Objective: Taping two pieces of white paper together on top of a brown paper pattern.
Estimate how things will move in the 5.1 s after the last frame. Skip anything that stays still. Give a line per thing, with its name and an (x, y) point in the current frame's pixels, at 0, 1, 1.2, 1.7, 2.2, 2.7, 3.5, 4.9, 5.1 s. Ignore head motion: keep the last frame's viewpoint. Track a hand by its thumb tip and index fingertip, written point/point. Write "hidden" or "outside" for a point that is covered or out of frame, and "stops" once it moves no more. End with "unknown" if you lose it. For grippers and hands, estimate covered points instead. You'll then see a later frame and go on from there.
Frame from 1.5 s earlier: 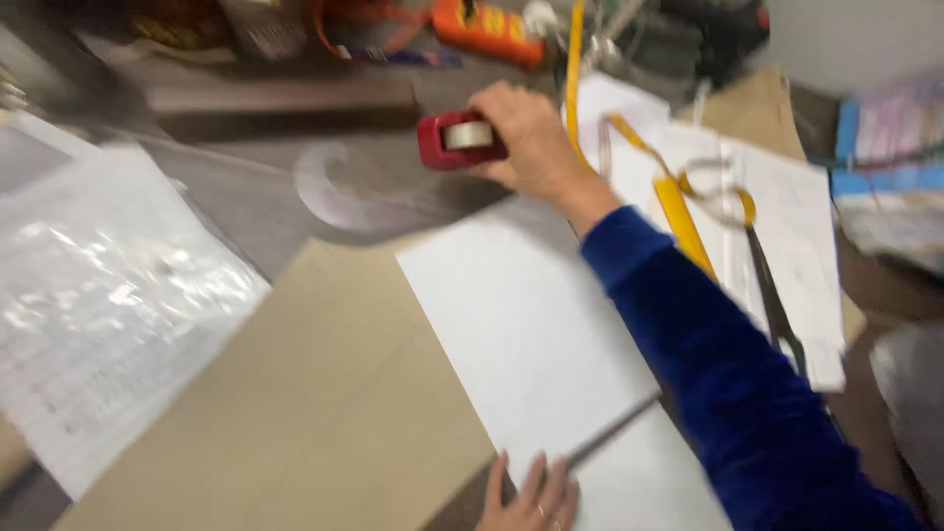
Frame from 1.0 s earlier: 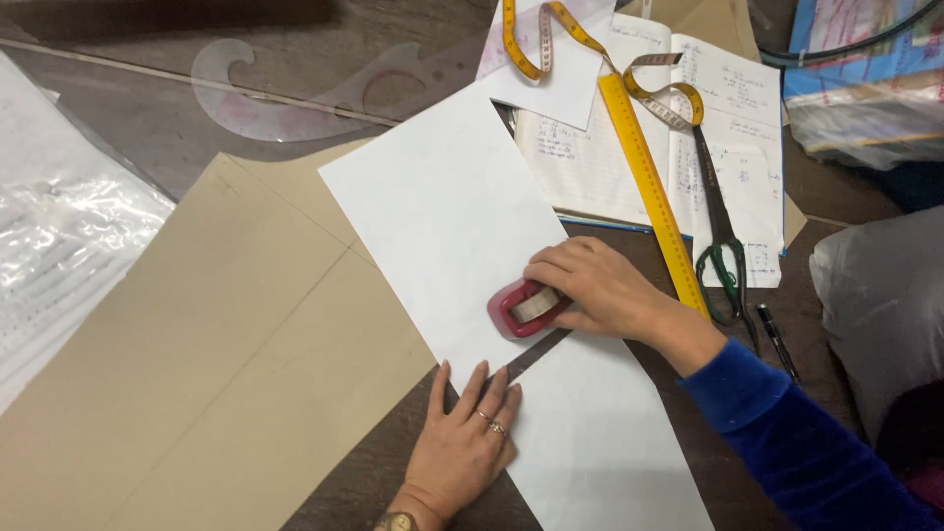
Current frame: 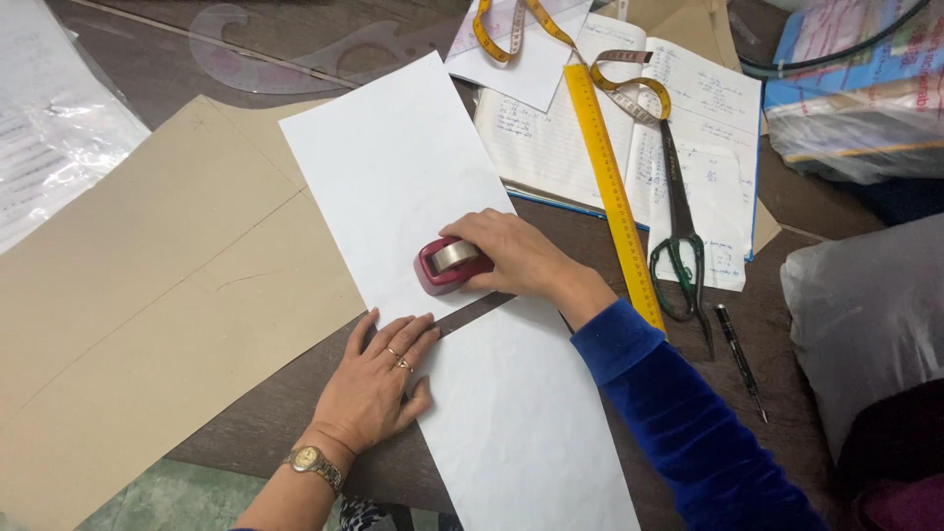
tapered white paper piece: (519, 428) (509, 418) (506, 421) (500, 426) (494, 404) (494, 404) (494, 404) (468, 431) (472, 425)
strip of clear tape: hidden hidden hidden hidden hidden (497, 232) (500, 320) (482, 351) (432, 347)
left hand: (424, 381)/(437, 330) (414, 386)/(429, 342) (412, 387)/(427, 345) (412, 380)/(429, 343) (459, 278)/(439, 221) (465, 275)/(445, 231) (514, 344)/(476, 289) (422, 416)/(434, 377) (461, 442)/(442, 374)
right hand: (464, 286)/(444, 237) (551, 299)/(573, 274) (545, 326)/(565, 306) (539, 318)/(549, 317) (477, 238)/(472, 229) (500, 232)/(513, 235) (507, 314)/(521, 331) (490, 348)/(490, 344) (448, 342)/(442, 339)

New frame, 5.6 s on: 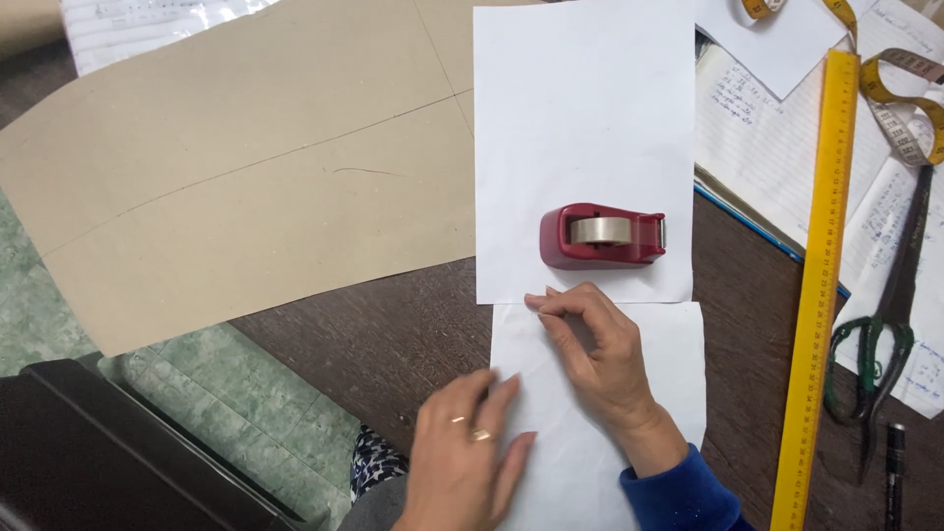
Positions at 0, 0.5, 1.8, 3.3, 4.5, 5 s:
strip of clear tape: (524, 314) (531, 315) (520, 316) (520, 313) (528, 310) (583, 318)
left hand: (530, 437)/(513, 383) (490, 401)/(477, 372) (491, 355)/(496, 307) (487, 359)/(494, 304) (478, 374)/(491, 306) (472, 377)/(491, 305)
right hand: (547, 316)/(542, 313) (550, 312)/(542, 307) (538, 316)/(534, 314) (540, 311)/(538, 309) (547, 308)/(543, 307) (602, 315)/(593, 312)

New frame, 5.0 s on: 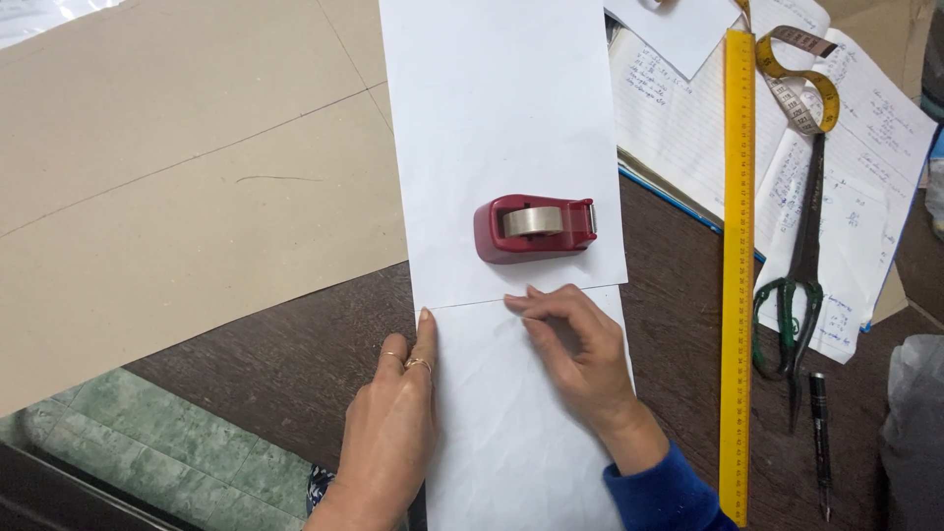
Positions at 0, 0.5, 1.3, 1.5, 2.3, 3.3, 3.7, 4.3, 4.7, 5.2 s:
strip of clear tape: (510, 323) (532, 319) (527, 322) (526, 323) (526, 323) (523, 329) (549, 324) (561, 323) (563, 322) (444, 293)
left hand: (407, 396)/(422, 317) (407, 393)/(419, 317) (430, 382)/(428, 337) (449, 378)/(445, 355) (483, 376)/(503, 318) (483, 374)/(506, 316) (480, 371)/(508, 315) (481, 373)/(517, 316) (482, 371)/(519, 316) (483, 373)/(495, 338)
right hand: (529, 318)/(520, 316) (554, 316)/(549, 315) (550, 316)/(545, 316) (548, 318)/(543, 316) (545, 317)/(542, 314) (541, 327)/(540, 324) (569, 323)/(567, 318) (583, 323)/(582, 319) (587, 321)/(585, 319) (456, 291)/(462, 298)

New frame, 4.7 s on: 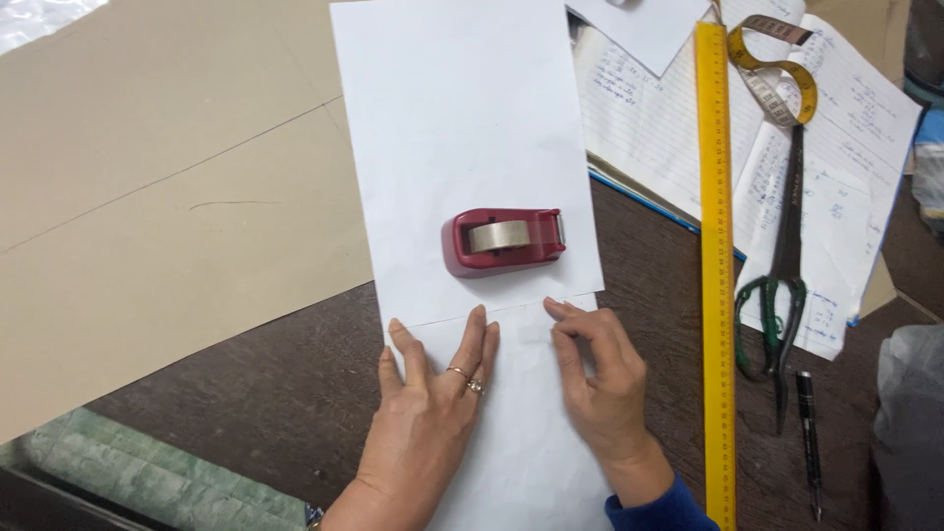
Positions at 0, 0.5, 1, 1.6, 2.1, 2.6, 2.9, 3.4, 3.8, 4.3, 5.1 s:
strip of clear tape: (537, 333) (409, 312) (415, 315) (412, 318) (418, 320) (414, 321) stops
left hand: (459, 385)/(494, 327) (463, 386)/(475, 348) (462, 385)/(464, 340) (405, 388)/(413, 333) (404, 386)/(414, 334) (406, 386)/(418, 335) stops
right hand: (561, 332)/(558, 330) (422, 309)/(429, 316) (433, 308)/(434, 314) (431, 309)/(430, 313) (434, 313)/(437, 318) (429, 312)/(430, 322) (427, 313)/(430, 320) (425, 313)/(430, 320) (424, 312)/(434, 325) stops

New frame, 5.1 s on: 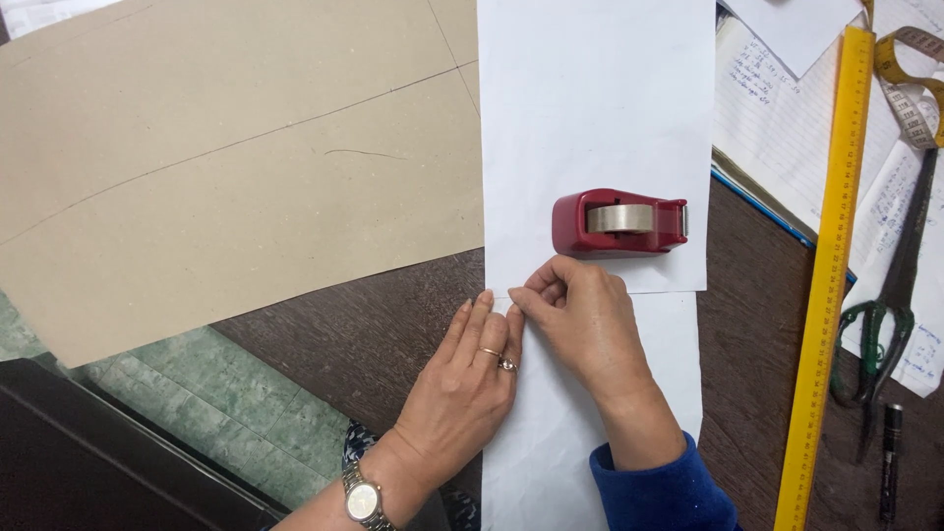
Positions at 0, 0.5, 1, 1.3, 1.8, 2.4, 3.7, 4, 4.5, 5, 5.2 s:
left hand: (501, 358)/(520, 308) (494, 348)/(507, 330) (506, 360)/(514, 325) (481, 361)/(490, 325) (519, 367)/(520, 312) (530, 378)/(527, 326) (543, 381)/(524, 337) (550, 386)/(523, 340) (558, 388)/(526, 338) (584, 393)/(595, 320) (585, 398)/(610, 322)
right hand: (516, 292)/(529, 302) (514, 290)/(531, 304) (512, 291)/(527, 305) (512, 292)/(528, 306) (517, 292)/(530, 308) (536, 301)/(529, 307) (554, 273)/(532, 271) (552, 269)/(535, 275) (566, 268)/(553, 284) (574, 280)/(557, 290) (592, 325)/(577, 299)

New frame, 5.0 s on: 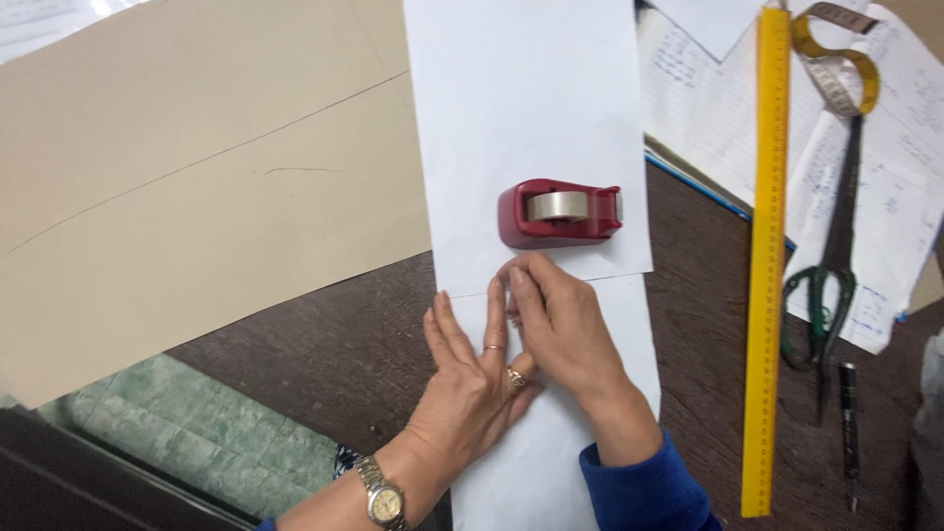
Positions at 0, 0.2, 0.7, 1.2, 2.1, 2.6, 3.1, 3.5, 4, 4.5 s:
strip of clear tape: hidden hidden hidden hidden hidden (621, 210) (700, 202) (605, 285) (574, 298) (537, 292)
left hand: (545, 385)/(546, 312) (547, 389)/(559, 313) (543, 383)/(526, 324) (551, 388)/(522, 319) (571, 249)/(570, 184) (564, 247)/(565, 183) (540, 259)/(535, 192) (500, 355)/(509, 301) (525, 338)/(511, 304) (499, 309)/(500, 302)
right hand: (517, 275)/(504, 287) (535, 317)/(520, 293) (613, 324)/(615, 275) (618, 325)/(619, 276) (597, 203)/(603, 204) (632, 211)/(642, 218) (724, 220)/(714, 238) (620, 284)/(620, 292) (588, 305)/(590, 304) (548, 298)/(553, 301)

